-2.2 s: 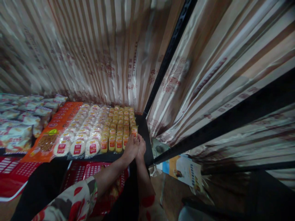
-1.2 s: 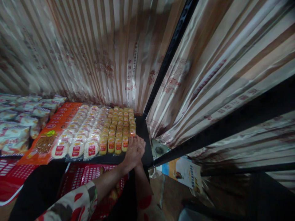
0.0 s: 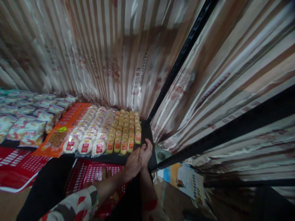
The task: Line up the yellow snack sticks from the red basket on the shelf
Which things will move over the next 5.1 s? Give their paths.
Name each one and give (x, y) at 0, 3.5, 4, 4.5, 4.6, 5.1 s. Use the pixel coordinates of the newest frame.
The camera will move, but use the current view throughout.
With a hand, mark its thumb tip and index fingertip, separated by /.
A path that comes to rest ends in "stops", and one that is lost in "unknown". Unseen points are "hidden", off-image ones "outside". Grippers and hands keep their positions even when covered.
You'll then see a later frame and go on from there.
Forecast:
yellow snack stick with red label: hidden (103, 186) (106, 183) (110, 173) (110, 173) (111, 172)
right hand: (145, 145)/(145, 139) (108, 171)/(106, 178) (114, 171)/(113, 176) (115, 169)/(116, 166) (115, 169)/(117, 166) (117, 170)/(119, 164)

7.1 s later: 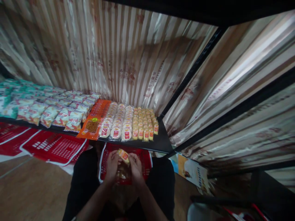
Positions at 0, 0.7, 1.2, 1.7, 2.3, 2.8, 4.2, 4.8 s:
yellow snack stick with red label: (124, 156) (164, 170) (128, 154) (156, 157) (153, 145) (157, 144) (159, 140) (158, 135)
left hand: (121, 152)/(119, 152) (161, 158)/(160, 158) (126, 148)/(124, 149) (153, 150)/(150, 150) (152, 143)/(150, 142) (155, 147)/(156, 143) (159, 145)/(159, 140) (160, 141)/(160, 137)

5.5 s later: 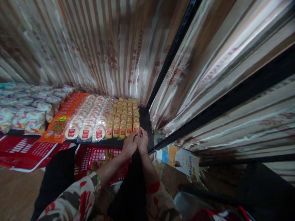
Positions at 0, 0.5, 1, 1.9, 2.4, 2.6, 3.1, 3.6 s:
right hand: (137, 132)/(138, 127) (138, 131)/(138, 130) (138, 131)/(137, 132) (140, 119)/(138, 117) (142, 114)/(139, 111) (142, 114)/(139, 112) (145, 107)/(139, 106) unknown

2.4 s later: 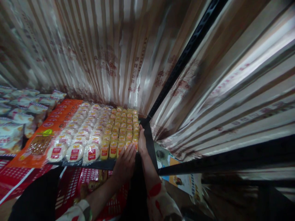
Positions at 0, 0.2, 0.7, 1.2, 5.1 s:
left hand: (135, 161)/(137, 150) (135, 161)/(137, 150) (134, 160)/(137, 150) (135, 161)/(137, 150) (96, 195)/(94, 189)
right hand: (143, 128)/(139, 124) (144, 129)/(140, 124) (146, 120)/(140, 117) unknown

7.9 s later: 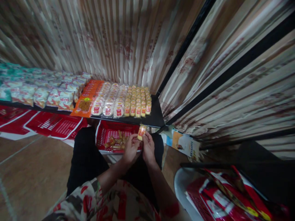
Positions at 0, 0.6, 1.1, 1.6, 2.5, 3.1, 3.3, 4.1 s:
yellow snack stick with red label: (142, 132) (138, 134) (141, 125) (137, 117) (152, 122) (154, 112) (155, 109) (158, 116)
left hand: (138, 140)/(138, 136) (137, 141)/(136, 140) (142, 129)/(140, 129) (138, 121)/(137, 120) (151, 123)/(150, 122) (151, 114)/(152, 112) (152, 113)/(152, 111) (156, 121)/(157, 119)
right hand: (142, 134)/(144, 132) (141, 136)/(141, 133) (144, 130)/(142, 127) (139, 123)/(138, 120) (152, 125)/(153, 123) (153, 115)/(154, 113) (154, 113)/(155, 112) (160, 120)/(161, 118)

